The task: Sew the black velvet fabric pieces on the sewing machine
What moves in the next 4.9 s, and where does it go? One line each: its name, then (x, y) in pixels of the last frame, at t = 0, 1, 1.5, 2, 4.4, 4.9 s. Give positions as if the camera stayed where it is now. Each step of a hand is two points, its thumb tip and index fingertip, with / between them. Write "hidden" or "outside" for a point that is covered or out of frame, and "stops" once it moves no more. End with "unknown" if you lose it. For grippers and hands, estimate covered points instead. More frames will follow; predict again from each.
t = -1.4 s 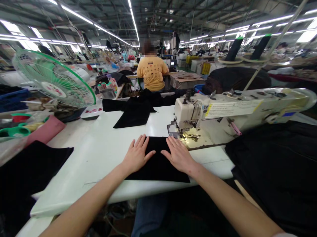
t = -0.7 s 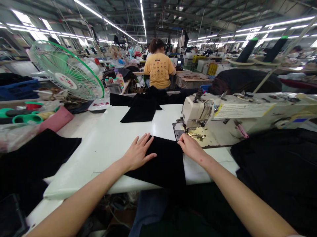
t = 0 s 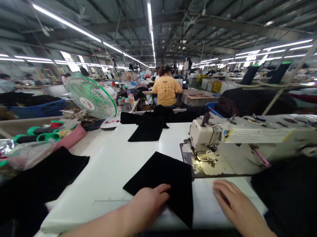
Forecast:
right hand: (215, 191)/(212, 189) (218, 182)/(213, 180) (300, 204)/(300, 195) outside unknown

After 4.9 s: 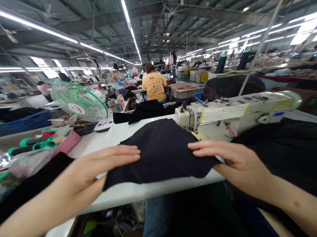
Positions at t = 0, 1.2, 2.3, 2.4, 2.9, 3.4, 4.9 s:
black velvet fabric piece: (161, 151) (165, 166) (190, 157) (190, 156) (190, 155) (194, 146) (183, 167)
left hand: (114, 165)/(132, 153) (151, 152)/(152, 153) (164, 143)/(162, 142) (164, 142)/(162, 142) (165, 140)/(163, 143) (161, 140)/(153, 142) (163, 151)/(168, 151)
right hand: (209, 161)/(195, 160) (184, 156)/(185, 158) (213, 146)/(215, 142) (214, 146)/(217, 143) (217, 144)/(216, 141) (217, 140)/(216, 140) (193, 145)/(189, 144)

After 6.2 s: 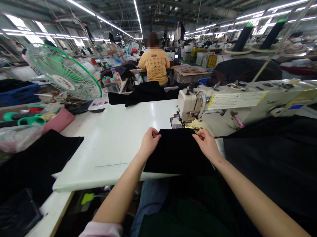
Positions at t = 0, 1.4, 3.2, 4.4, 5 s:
black velvet fabric piece: (178, 151) (183, 149) (175, 145) (174, 152) (174, 153)
left hand: (159, 136)/(158, 135) (158, 130)/(156, 132) (146, 134)/(141, 130) (171, 149)/(164, 136) (154, 133)/(154, 129)
right hand: (193, 133)/(197, 135) (209, 131)/(208, 131) (213, 128)/(211, 127) (178, 147)/(184, 136) (188, 133)/(189, 132)

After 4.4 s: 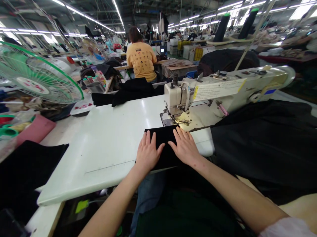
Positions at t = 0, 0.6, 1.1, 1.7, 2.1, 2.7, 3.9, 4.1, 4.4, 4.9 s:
black velvet fabric piece: (166, 147) (166, 148) (166, 147) (166, 151) (159, 150) (160, 154) (163, 148) (163, 148) (163, 147) (162, 144)
left hand: (163, 144)/(155, 133) (144, 131)/(145, 127) (145, 134)/(144, 135) (140, 133)/(139, 133) (140, 124)/(141, 125) (168, 125)/(169, 127) (170, 122)/(170, 125) stops
right hand: (170, 141)/(174, 130) (179, 127)/(180, 126) (179, 128)/(179, 128) (189, 131)/(189, 131) (188, 144)/(192, 144) (187, 163)/(184, 165) (190, 155)/(185, 157) (190, 155)/(185, 156) (190, 155)/(185, 156) (187, 150)/(184, 152)

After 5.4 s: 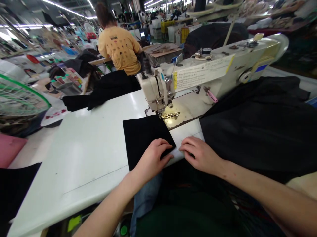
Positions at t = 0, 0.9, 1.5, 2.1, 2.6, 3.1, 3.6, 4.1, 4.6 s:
black velvet fabric piece: (146, 142) (146, 140) (147, 139) (146, 141) (144, 136) (140, 124) (137, 116) (133, 116) (132, 145)
left hand: (171, 153)/(174, 149) (170, 149)/(174, 148) (171, 151)/(175, 149) (170, 156)/(175, 149) (167, 153)/(172, 146) (160, 137)/(166, 134) (154, 126)/(161, 122) (154, 121)/(155, 114) (148, 158)/(156, 151)
right hand: (185, 151)/(179, 152) (181, 156)/(174, 151) (181, 157)/(176, 154) (181, 154)/(174, 150) (178, 147)/(170, 146) (172, 135)/(163, 133) (167, 125)/(160, 122) (170, 136)/(164, 130) (171, 136)/(165, 135)

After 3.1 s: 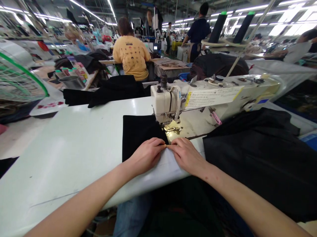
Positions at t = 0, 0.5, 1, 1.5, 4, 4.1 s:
black velvet fabric piece: (142, 134) (140, 124) (136, 123) (130, 156) hidden hidden
left hand: (161, 151)/(168, 148) (156, 137)/(163, 135) (157, 132)/(159, 125) (145, 174)/(154, 166) (147, 114)/(144, 116) (147, 117)/(143, 121)
right hand: (174, 150)/(165, 147) (169, 138)/(163, 135) (171, 151)/(166, 143) (173, 152)/(166, 149) (229, 168)/(228, 173) (233, 166)/(231, 172)

